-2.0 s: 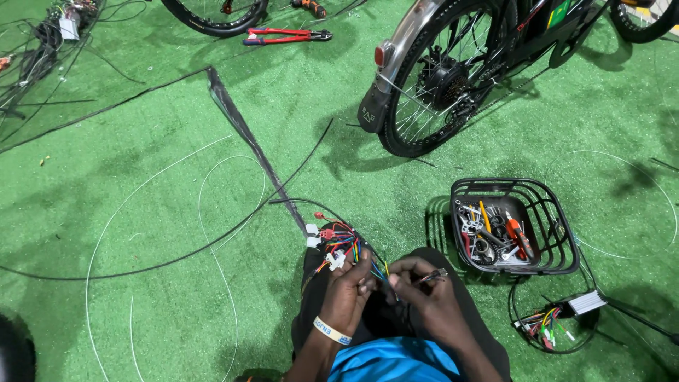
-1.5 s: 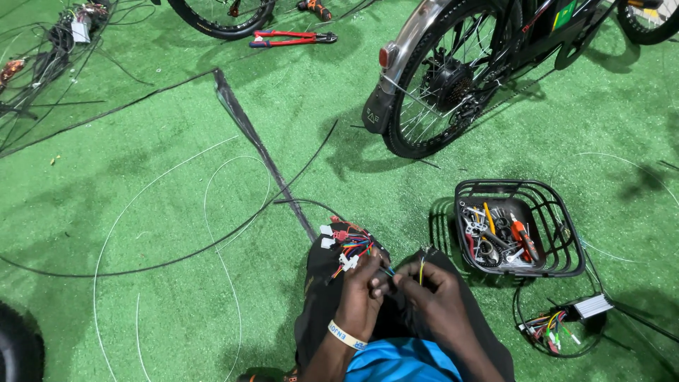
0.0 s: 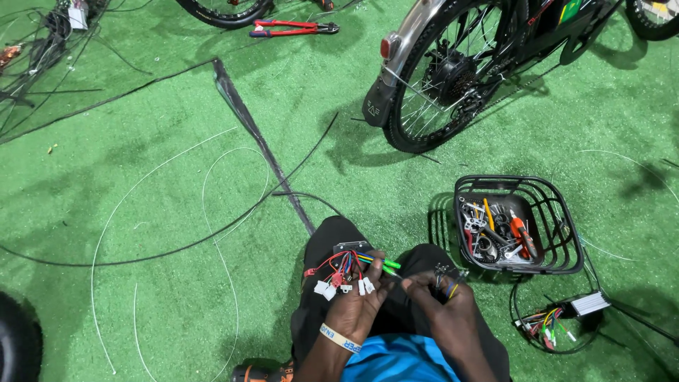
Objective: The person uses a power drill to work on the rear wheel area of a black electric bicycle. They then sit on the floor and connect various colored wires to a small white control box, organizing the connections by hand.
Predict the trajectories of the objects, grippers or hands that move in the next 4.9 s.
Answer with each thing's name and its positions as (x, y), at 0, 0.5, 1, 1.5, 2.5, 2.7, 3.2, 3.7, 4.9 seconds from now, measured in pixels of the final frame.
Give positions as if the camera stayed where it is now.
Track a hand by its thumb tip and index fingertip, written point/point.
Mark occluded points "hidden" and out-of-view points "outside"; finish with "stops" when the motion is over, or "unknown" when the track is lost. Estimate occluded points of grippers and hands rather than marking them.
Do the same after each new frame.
control box with colored wires: (348, 263) (350, 264) (353, 264) (353, 266) (353, 270) (340, 265) (334, 260) (333, 256) (333, 251)
left hand: (375, 268)/(377, 256) (378, 269)/(379, 258) (387, 278)/(385, 269) (388, 283)/(388, 278) (386, 281)/(382, 269) (372, 268)/(372, 256) (367, 260)/(369, 251) (362, 252)/(364, 242) (362, 246)/(362, 237)
right hand: (410, 290)/(407, 292) (410, 291)/(408, 291) (408, 296)/(401, 297) (401, 301)/(400, 304) (399, 297)/(395, 300) (406, 295)/(401, 282) (432, 279)/(423, 258) (418, 293)/(401, 275) (391, 316)/(387, 308)

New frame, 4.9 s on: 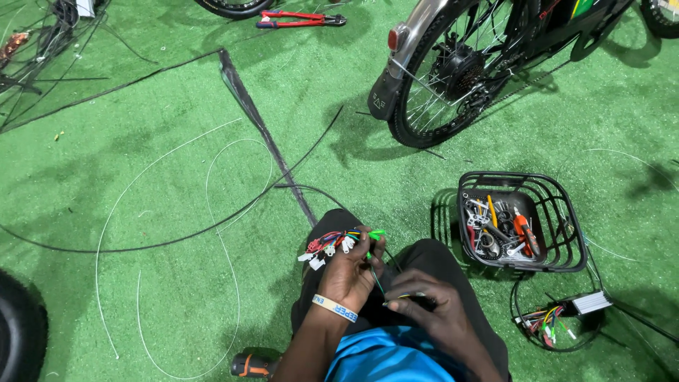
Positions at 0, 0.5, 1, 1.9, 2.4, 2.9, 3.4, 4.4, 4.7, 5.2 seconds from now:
control box with colored wires: (335, 243) (338, 242) (335, 240) (333, 241) (333, 242) (339, 242) (340, 242) (349, 245) (352, 248) (355, 249)
left hand: (365, 239)/(365, 230) (369, 242)/(372, 234) (365, 241)/(368, 232) (359, 244)/(367, 234) (358, 246)/(367, 241) (370, 248)/(375, 242) (370, 245)/(374, 240) (387, 256)/(386, 246) (392, 260)/(393, 252) (392, 261)/(391, 252)
right hand: (392, 309)/(388, 300) (396, 304)/(400, 296) (396, 302)/(401, 295) (397, 309)/(409, 301) (403, 302)/(414, 295) (395, 305)/(392, 302) (388, 322)/(381, 321) (411, 289)/(411, 290) (411, 290)/(410, 293) (411, 289)/(405, 295)

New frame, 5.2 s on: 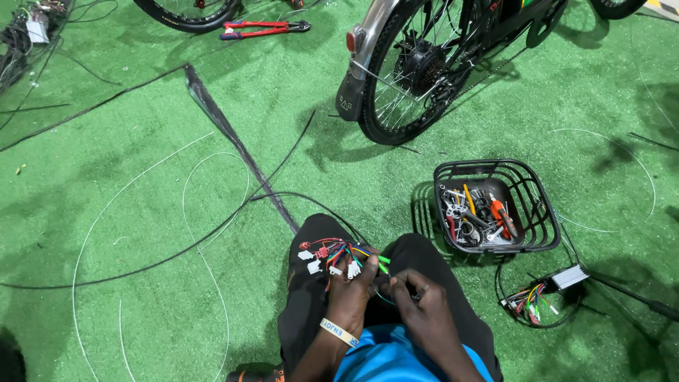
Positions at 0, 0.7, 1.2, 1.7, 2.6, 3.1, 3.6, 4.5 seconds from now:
control box with colored wires: (337, 254) (333, 262) (334, 265) (338, 264) (327, 251) (346, 249) (353, 250) (351, 253)
left hand: (374, 261)/(373, 253) (377, 270)/(376, 261) (378, 272)/(377, 264) (380, 277)/(380, 269) (366, 250)/(365, 243) (378, 256)/(384, 248) (385, 264)/(388, 258) (384, 266)/(387, 261)
right hand: (395, 287)/(390, 293) (389, 288)/(388, 297) (392, 290)/(388, 296) (391, 292)/(389, 297) (404, 290)/(407, 281) (406, 287)/(401, 285) (407, 290)/(405, 295) (405, 285)/(401, 290)

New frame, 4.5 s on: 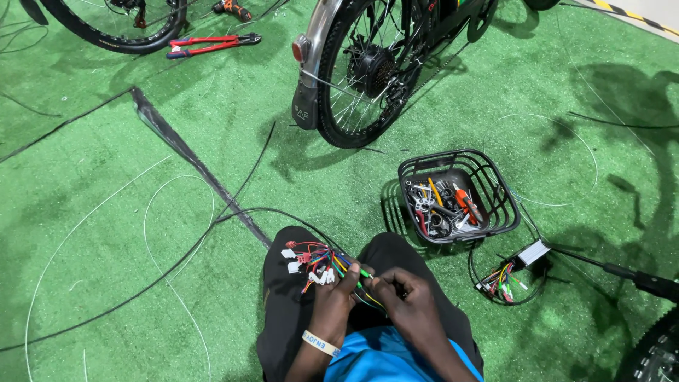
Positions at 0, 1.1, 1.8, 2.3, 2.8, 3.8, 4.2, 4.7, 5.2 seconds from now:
control box with colored wires: (321, 261) (320, 262) (324, 274) (299, 263) (284, 265) (294, 273) (310, 272) stops
left hand: (355, 270)/(358, 265) (354, 276)/(354, 269) (360, 290)/(361, 283) (336, 264)/(338, 257) (319, 259)/(321, 255) (344, 272)/(341, 267) (353, 277)/(356, 269) (356, 282)/(353, 260) (342, 286)/(351, 271)
right hand: (377, 286)/(374, 292) (372, 296)/(368, 306) (368, 306)/(370, 318) (371, 294)/(377, 274) (380, 281)/(378, 268) (365, 300)/(363, 295) (364, 285)/(360, 274) (369, 282)/(365, 279) (374, 278)/(367, 276)

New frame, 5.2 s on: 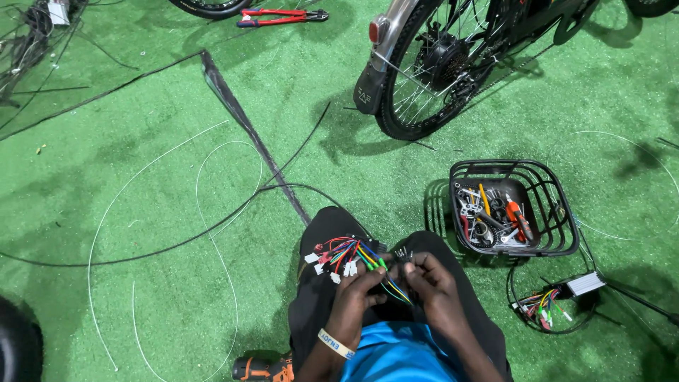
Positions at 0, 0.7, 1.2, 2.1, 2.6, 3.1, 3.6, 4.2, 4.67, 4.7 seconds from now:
control box with colored wires: (344, 254) (360, 280) (371, 257) (376, 232) (378, 237) (394, 239) (382, 239) (388, 247) (393, 253) (393, 253)
left hand: (378, 273)/(388, 260) (330, 268)/(342, 267) (368, 280)/(361, 240) (375, 246)/(363, 226) (368, 222)/(368, 218) (385, 233)/(385, 233) (370, 234)/(375, 226) (389, 256)/(387, 241) (396, 268)/(395, 260) (394, 265)/(392, 257)
right hand: (410, 272)/(403, 269) (409, 284)/(406, 283) (434, 262)/(428, 257) (480, 212)/(478, 210) (430, 242)/(427, 239) (418, 250)/(415, 251) (422, 261)/(407, 254) (419, 263)/(410, 261) (417, 266)/(401, 253) (417, 266)/(402, 254)

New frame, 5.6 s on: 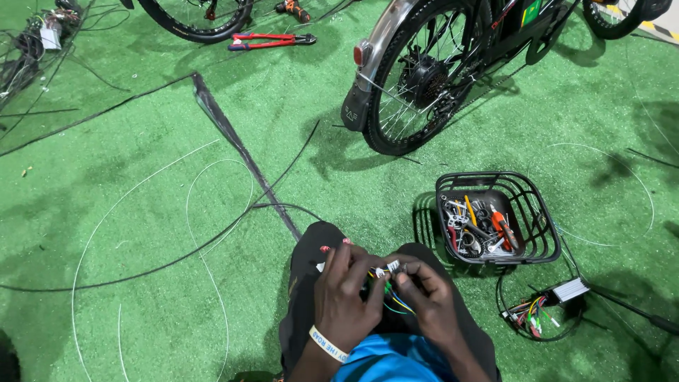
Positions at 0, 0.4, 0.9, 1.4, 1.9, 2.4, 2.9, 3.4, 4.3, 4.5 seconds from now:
control box with colored wires: (378, 278) (376, 282) (370, 292) (368, 297) (369, 291) (372, 289) (370, 296) (369, 292) (361, 286) (360, 286)
left hand: (380, 275)/(375, 269) (380, 256)/(389, 258) (376, 279)/(379, 281) (379, 299)/(383, 307) (358, 303)/(367, 291) (360, 303)/(368, 292) (378, 290)/(383, 285) (378, 290)/(379, 291) (360, 274)/(362, 274) (357, 276)/(361, 275)
right hand: (400, 282)/(392, 273) (401, 285)/(396, 286) (402, 289)/(395, 286) (405, 291)/(407, 286) (410, 289)/(404, 288) (392, 296)/(389, 288) (397, 299)/(388, 266) (384, 304)/(393, 256) (390, 283)/(382, 277) (391, 284)/(386, 276)

